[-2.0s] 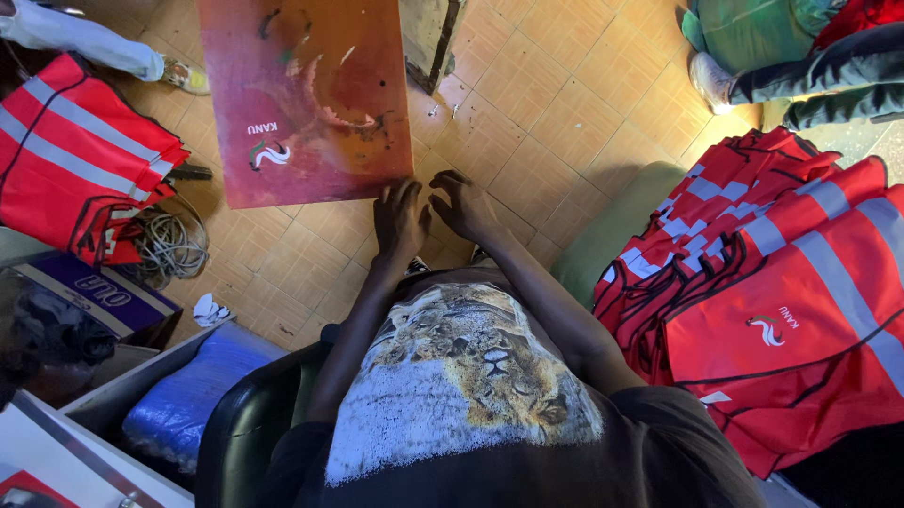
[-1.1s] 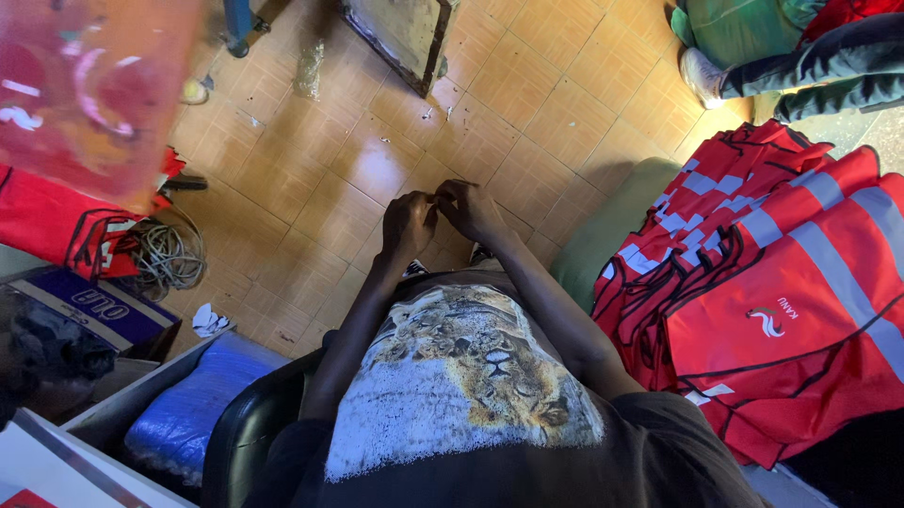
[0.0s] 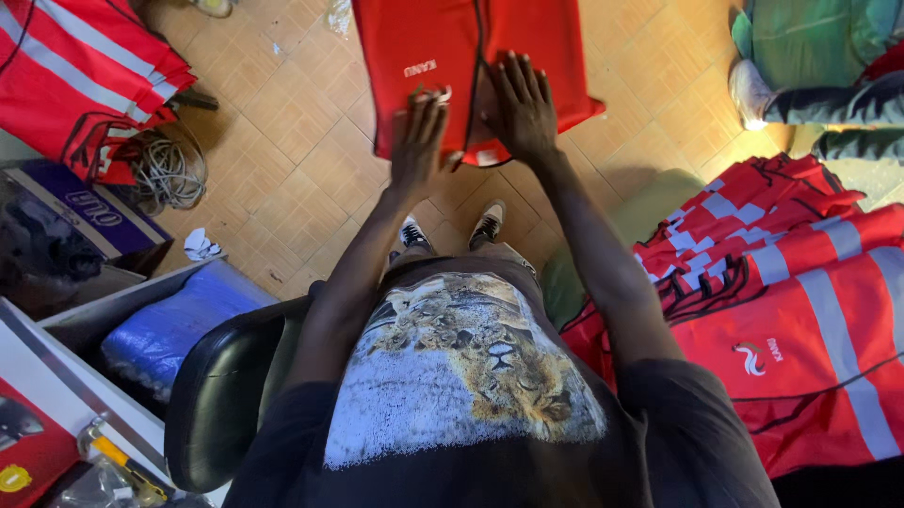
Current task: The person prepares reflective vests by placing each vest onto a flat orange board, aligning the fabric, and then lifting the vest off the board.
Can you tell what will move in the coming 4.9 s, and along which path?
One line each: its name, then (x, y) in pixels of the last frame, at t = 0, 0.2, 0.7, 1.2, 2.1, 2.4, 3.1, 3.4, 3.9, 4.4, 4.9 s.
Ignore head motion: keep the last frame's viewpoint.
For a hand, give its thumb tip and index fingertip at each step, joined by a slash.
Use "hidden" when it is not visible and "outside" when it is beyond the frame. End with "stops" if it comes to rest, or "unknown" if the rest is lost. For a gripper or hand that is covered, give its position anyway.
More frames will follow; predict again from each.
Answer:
red reflective vest: (473, 63) (442, 74) (410, 79) (382, 73) (368, 89) (351, 112) (364, 111) (371, 109) (375, 121) (362, 139) (458, 176)
left hand: (462, 149)/(440, 104) (376, 138)/(336, 109) (341, 128)/(332, 134) (313, 94)/(308, 94) (299, 144)/(291, 147) (268, 153)/(268, 157) (266, 104)/(271, 129) (272, 131)/(264, 155) (248, 91)/(296, 91) (285, 166)/(282, 168) (394, 231)/(389, 216)
right hand: (480, 109)/(501, 63) (460, 129)/(479, 96) (389, 151)/(408, 156) (376, 120)/(376, 125) (478, 122)/(485, 141) (445, 155)/(442, 152) (458, 91)/(465, 120) (464, 113)/(475, 140) (479, 82)/(439, 84) (442, 112)/(433, 109) (526, 189)/(527, 175)

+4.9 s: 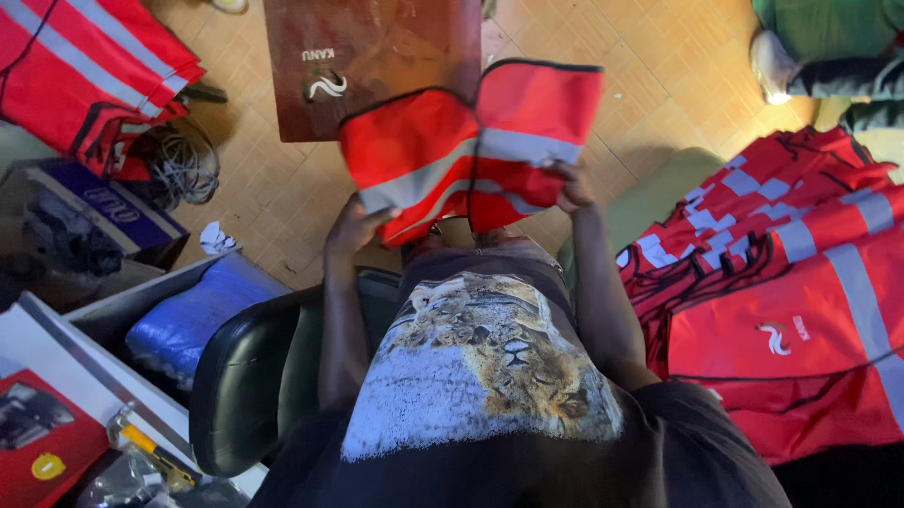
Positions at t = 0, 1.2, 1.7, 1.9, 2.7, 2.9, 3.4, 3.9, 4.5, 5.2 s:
red reflective vest: (469, 155) (796, 382) (869, 394) (874, 386) (826, 388) (835, 380) (835, 384) (820, 394) (868, 404) (869, 361)
left hand: (406, 213)/(400, 198) (797, 302)/(788, 281) outside (884, 323)/(863, 313) (790, 333)/(781, 323) (785, 331)/(770, 317) (770, 319)/(773, 299) (754, 336)/(752, 325) (700, 310)/(700, 298) (641, 245)/(638, 234)
right hand: (539, 167)/(540, 153) (759, 447)/(770, 449) (839, 472)/(865, 475) (845, 416)/(841, 409) (794, 457)/(803, 467) (837, 473)/(851, 496) (856, 376)/(881, 392) (780, 368)/(802, 386) (787, 361)/(815, 368) (695, 248)/(700, 246)

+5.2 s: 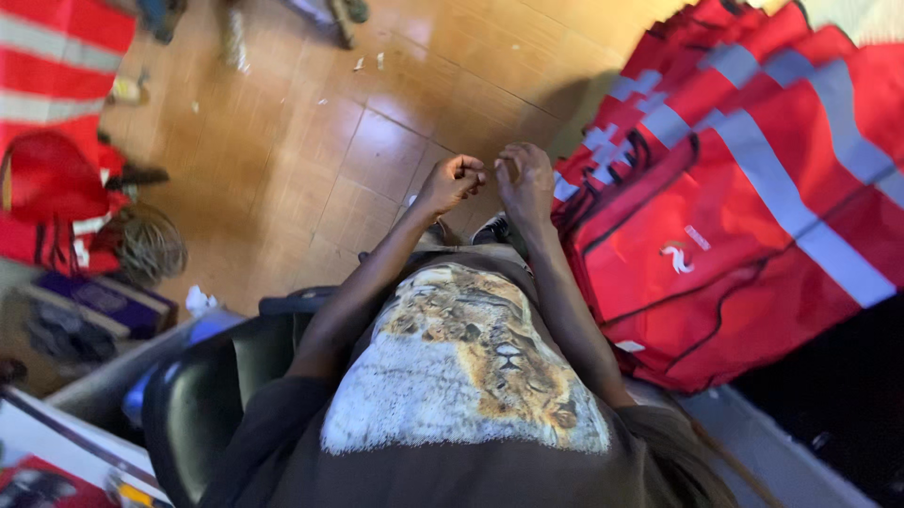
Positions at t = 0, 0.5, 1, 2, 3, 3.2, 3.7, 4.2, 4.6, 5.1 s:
left hand: (483, 178)/(481, 168) (377, 168)/(380, 158) (347, 141)/(354, 135) (330, 101)/(336, 95) (309, 67)/(315, 63) (360, 20)/(366, 16) outside outside outside outside
right hand: (499, 162)/(501, 158) (344, 163)/(344, 161) (332, 125)/(331, 125) (303, 78)/(304, 78) (318, 72)/(318, 70) (360, 24)/(359, 20) outside outside outside outside

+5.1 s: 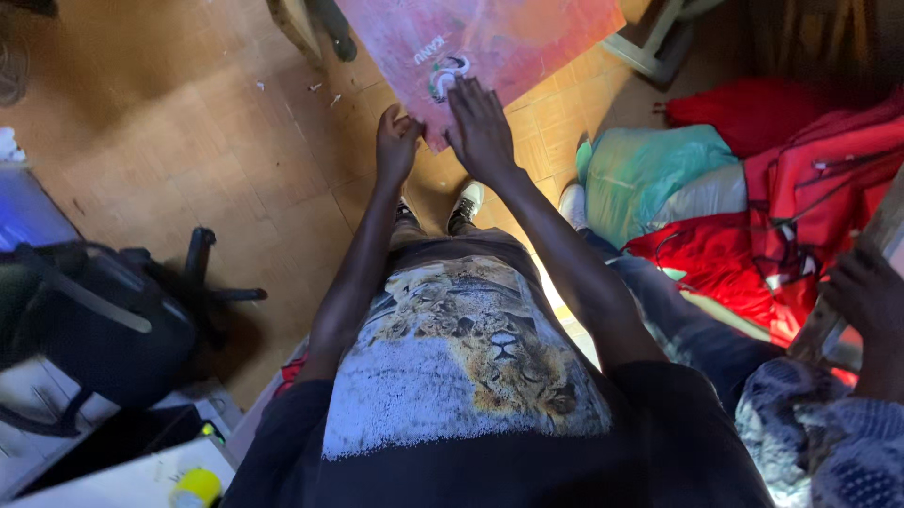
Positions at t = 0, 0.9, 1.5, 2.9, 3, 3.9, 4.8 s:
left hand: (421, 118)/(403, 103) (442, 151)/(431, 139) (436, 108)/(436, 109) (430, 133)/(431, 135) (429, 132)/(430, 135) (444, 115)/(437, 76) (461, 124)/(453, 87)
right hand: (447, 123)/(450, 87) (514, 91)/(521, 95) (481, 98)/(479, 108) (553, 68)/(547, 82) (553, 65)/(549, 85) (561, 62)/(558, 72) (553, 65)/(548, 57)

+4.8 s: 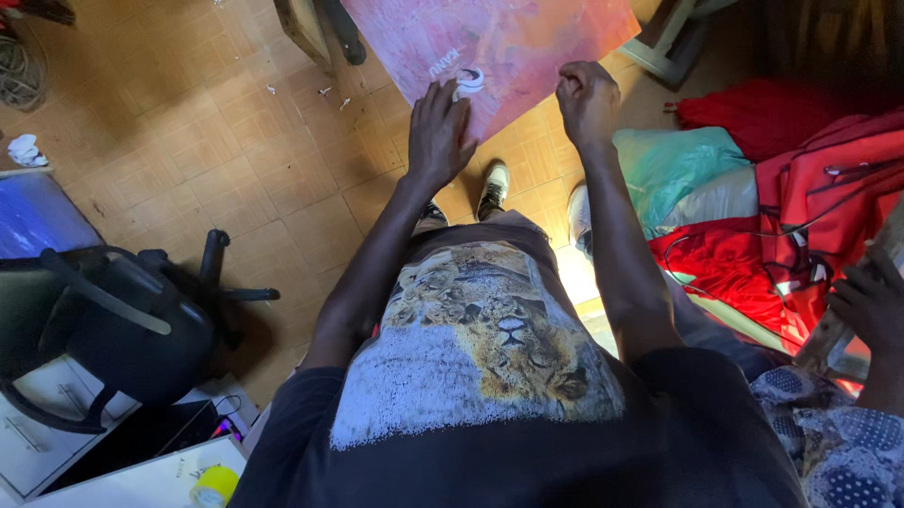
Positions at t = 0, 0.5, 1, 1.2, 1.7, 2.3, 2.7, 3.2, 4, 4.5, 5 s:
left hand: (472, 140)/(464, 105) (478, 146)/(462, 102) (478, 146)/(463, 100) (478, 145)/(462, 101) (478, 143)/(462, 101) (479, 140)/(457, 97) (492, 141)/(472, 94) (441, 115)/(392, 84) (419, 119)/(421, 131) (429, 125)/(430, 124) (430, 126)/(412, 113)
right hand: (565, 84)/(559, 75) (569, 90)/(558, 79) (572, 83)/(570, 87) (575, 83)/(568, 82) (582, 74)/(575, 76) (559, 109)/(551, 91) (560, 69)/(559, 60) (572, 63)/(563, 54) (596, 53)/(617, 25) (587, 56)/(611, 26) (598, 53)/(619, 27)

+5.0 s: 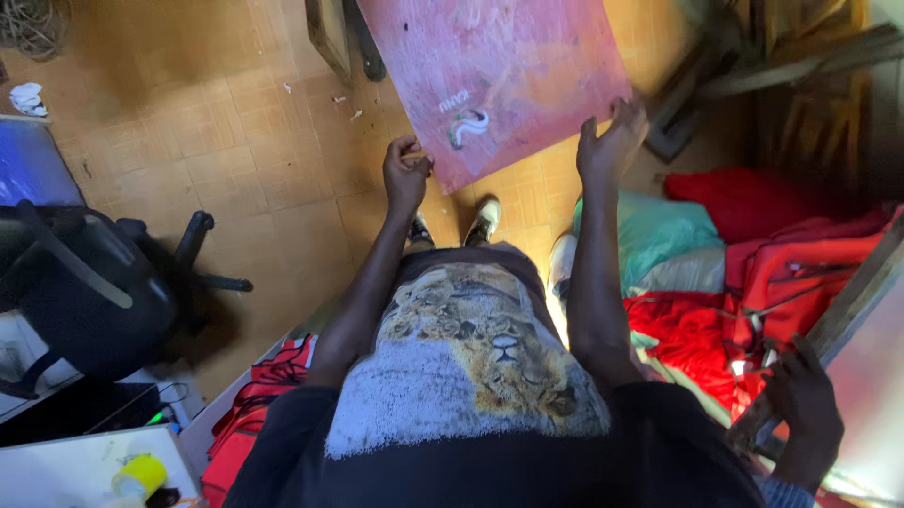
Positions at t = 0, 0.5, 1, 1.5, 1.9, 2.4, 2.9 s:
flat orange-pink board: (490, 59) (490, 59) (490, 59) (502, 56) (492, 58) (479, 45) (489, 27)
left hand: (428, 155)/(414, 140) (432, 151)/(413, 121) (479, 151)/(450, 108) (437, 127)/(418, 113) (409, 125)/(430, 127) (411, 124)/(427, 118) (417, 130)/(426, 132)
right hand: (592, 120)/(614, 101) (590, 113)/(624, 88) (533, 112)/(572, 73) (612, 56)/(608, 76) (612, 51)/(604, 80) (620, 52)/(604, 86) (613, 70)/(607, 91)

